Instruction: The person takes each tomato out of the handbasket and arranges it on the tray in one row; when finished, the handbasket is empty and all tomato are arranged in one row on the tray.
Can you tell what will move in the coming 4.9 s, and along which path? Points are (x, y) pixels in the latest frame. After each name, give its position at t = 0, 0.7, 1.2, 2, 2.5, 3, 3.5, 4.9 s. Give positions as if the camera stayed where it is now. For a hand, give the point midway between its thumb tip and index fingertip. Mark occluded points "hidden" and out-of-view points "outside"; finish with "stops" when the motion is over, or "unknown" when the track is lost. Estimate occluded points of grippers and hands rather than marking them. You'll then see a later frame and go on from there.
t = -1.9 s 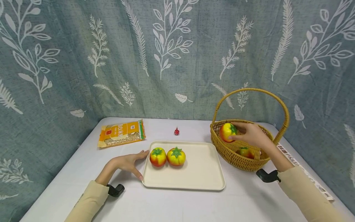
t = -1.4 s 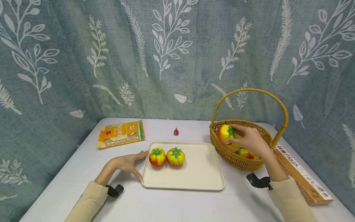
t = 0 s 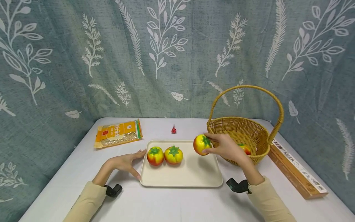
yellow-red tomato with green top: (202, 145) (194, 156) stops
right hand: (206, 142) (198, 151) (196, 152) (198, 150) (207, 142) (220, 137) (228, 135) (238, 143)

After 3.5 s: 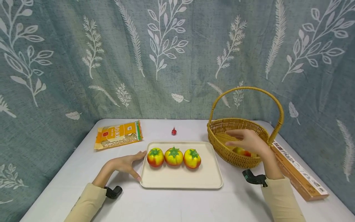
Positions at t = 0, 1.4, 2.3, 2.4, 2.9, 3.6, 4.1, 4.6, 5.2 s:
yellow-red tomato with green top: (242, 152) (242, 152) (241, 149) (241, 149) (240, 144) (237, 137) (232, 135) (227, 137) (217, 145)
right hand: (228, 137) (238, 145) (240, 146) (240, 145) (239, 140) (238, 133) (234, 133) (230, 136) (221, 143)

